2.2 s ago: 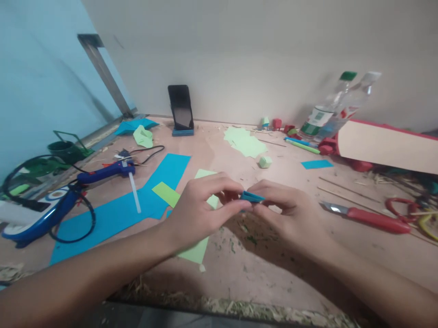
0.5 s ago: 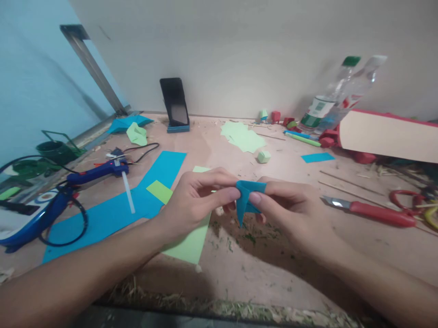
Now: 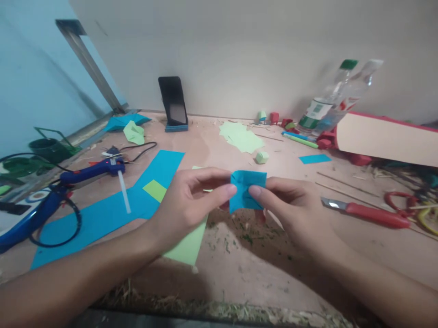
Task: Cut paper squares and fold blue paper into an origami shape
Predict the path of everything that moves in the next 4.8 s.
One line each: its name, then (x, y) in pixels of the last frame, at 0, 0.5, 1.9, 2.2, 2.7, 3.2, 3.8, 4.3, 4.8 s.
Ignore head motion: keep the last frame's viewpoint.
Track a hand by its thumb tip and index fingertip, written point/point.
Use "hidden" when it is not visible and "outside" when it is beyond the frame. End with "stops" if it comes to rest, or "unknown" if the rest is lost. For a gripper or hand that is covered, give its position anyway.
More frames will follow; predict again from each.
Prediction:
left hand: (242, 189)/(238, 190) (231, 183)/(228, 199) (241, 192)/(229, 199) (241, 194)/(236, 194) (230, 178)/(234, 186) (230, 182)/(235, 185) (234, 186)/(234, 187) (233, 185)/(235, 185) (235, 188)/(238, 184)
right hand: (246, 188)/(251, 207) (248, 190)/(250, 204) (244, 190)/(249, 202) (245, 191)/(243, 193) (242, 192)/(244, 197) (243, 193)/(242, 195) (244, 193)/(243, 196) (244, 191)/(247, 198) (240, 194)/(242, 197)

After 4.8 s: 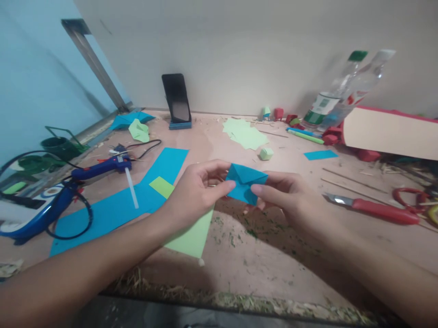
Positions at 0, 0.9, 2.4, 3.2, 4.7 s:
folded blue origami paper: (245, 183) (246, 189) (244, 192) (239, 191) (252, 183)
left hand: (240, 184)/(243, 180) (242, 184)/(240, 174) (241, 180)/(239, 183) (243, 179)/(235, 190) (238, 196)/(246, 197)
right hand: (245, 189)/(247, 192) (250, 184)/(254, 189) (248, 189)/(242, 181) (245, 188)/(239, 181) (255, 180)/(258, 183)

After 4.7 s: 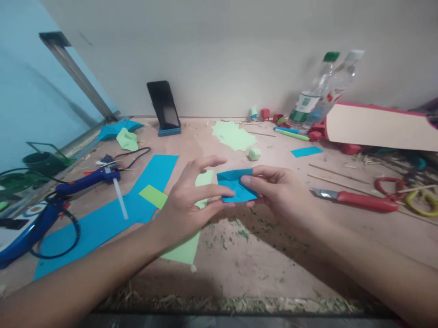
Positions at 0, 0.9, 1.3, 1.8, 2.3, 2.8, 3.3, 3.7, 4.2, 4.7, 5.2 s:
left hand: (225, 198)/(232, 198) (225, 188)/(225, 186) (227, 182)/(224, 182) (226, 182)/(224, 183) (228, 185)/(227, 193) (228, 186)/(227, 199) (230, 192)/(232, 194) (229, 188)/(230, 186) (231, 191)/(227, 188) (229, 191)/(228, 194) (227, 188)/(229, 188)
right hand: (238, 181)/(242, 184) (227, 195)/(223, 186) (231, 195)/(227, 190) (228, 195)/(232, 198) (225, 195)/(228, 197) (227, 191)/(232, 195) (227, 191)/(237, 196) (232, 189)/(236, 190) (227, 203)/(227, 203) (228, 204)/(227, 203) (225, 205)/(233, 206)

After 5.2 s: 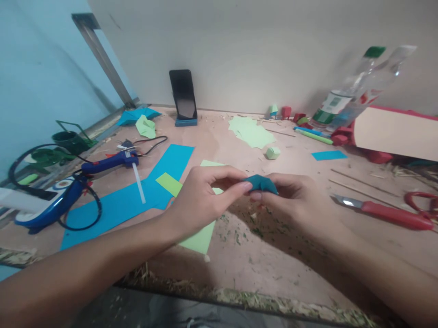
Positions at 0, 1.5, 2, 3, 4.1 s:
folded blue origami paper: (261, 184) (267, 181) (260, 177) stops
left hand: (251, 185)/(253, 185) (252, 189)/(253, 192) (249, 182)/(239, 177) (252, 188)/(254, 177) (251, 180)/(253, 178)
right hand: (247, 202)/(256, 204) (256, 182)/(257, 188) (252, 194)/(248, 184) (270, 168)/(274, 197) (272, 167)/(273, 201)

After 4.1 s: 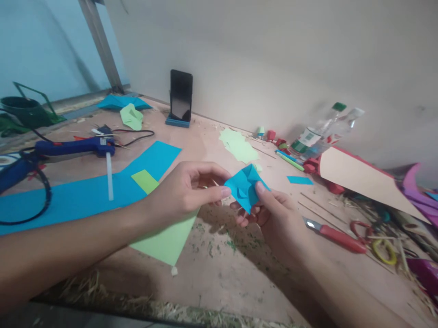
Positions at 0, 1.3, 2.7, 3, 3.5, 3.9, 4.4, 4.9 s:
left hand: (235, 191)/(237, 189) (234, 194)/(233, 192) (235, 197)/(235, 203) (233, 193)/(234, 192) (227, 190)/(227, 192) (224, 183)/(221, 186) (232, 191)/(229, 201) (228, 186)/(221, 202)
right hand: (256, 182)/(252, 214) (235, 200)/(231, 206) (235, 199)/(231, 207) (237, 197)/(233, 205) (238, 196)/(234, 203) (243, 193)/(239, 200) (236, 200)/(236, 212) (232, 199)/(237, 213)

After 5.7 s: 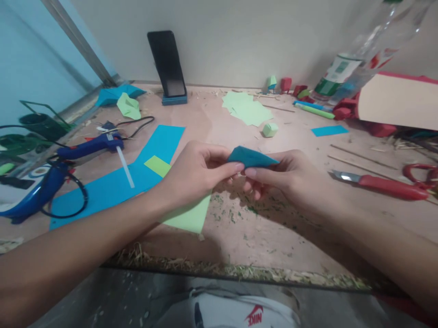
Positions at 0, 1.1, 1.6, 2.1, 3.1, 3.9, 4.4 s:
folded blue origami paper: (250, 158) (246, 152) (241, 143) (247, 151) (252, 154) (257, 155) (248, 161)
left hand: (245, 166)/(239, 179) (243, 163)/(236, 176) (243, 152)/(234, 165) (249, 161)/(235, 178) (247, 160)/(229, 156) (246, 156)/(239, 135) (246, 161)/(242, 174)
right hand: (239, 174)/(244, 183) (237, 172)/(245, 187) (245, 173)/(247, 174) (244, 172)/(250, 178) (251, 155)/(257, 171) (248, 170)/(246, 166) (240, 177)/(239, 173)

